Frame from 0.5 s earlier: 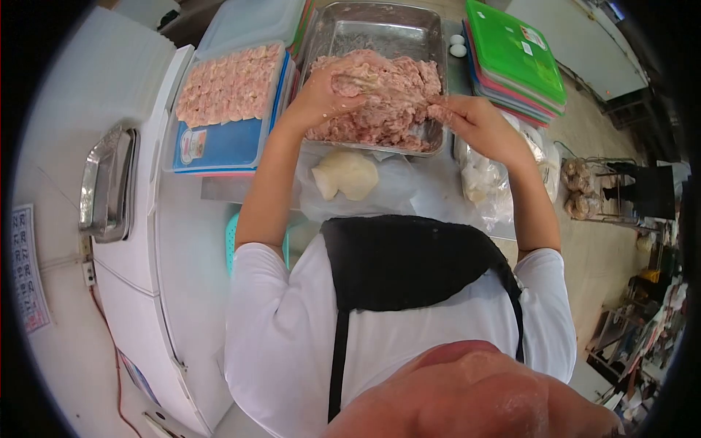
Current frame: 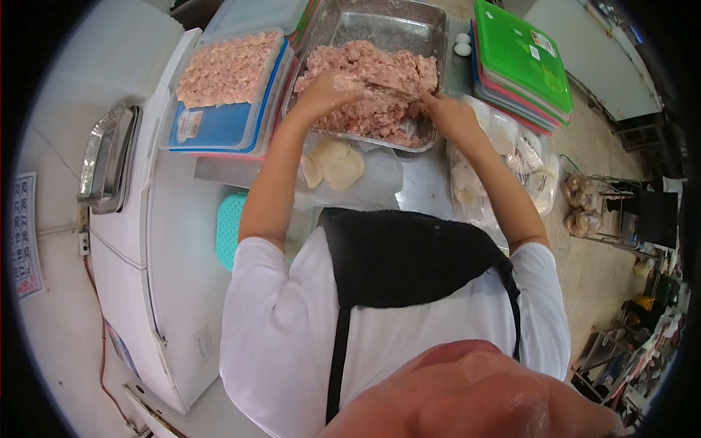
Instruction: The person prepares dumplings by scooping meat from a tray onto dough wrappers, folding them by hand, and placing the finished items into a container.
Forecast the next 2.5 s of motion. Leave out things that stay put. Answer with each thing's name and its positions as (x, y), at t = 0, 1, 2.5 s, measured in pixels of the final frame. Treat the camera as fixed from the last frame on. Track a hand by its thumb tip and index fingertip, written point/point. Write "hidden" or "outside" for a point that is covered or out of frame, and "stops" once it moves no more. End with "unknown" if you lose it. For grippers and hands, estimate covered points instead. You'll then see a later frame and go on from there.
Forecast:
metal filling spatula: (396, 92) (266, 118) (341, 126)
meat-filled dumpling: (346, 83) (226, 118) (177, 87)
left hand: (361, 99)/(353, 82) (237, 136)/(240, 111) (190, 107)/(182, 89)
right hand: (427, 110)/(424, 98) (306, 129)/(300, 115) (349, 160)/(356, 147)

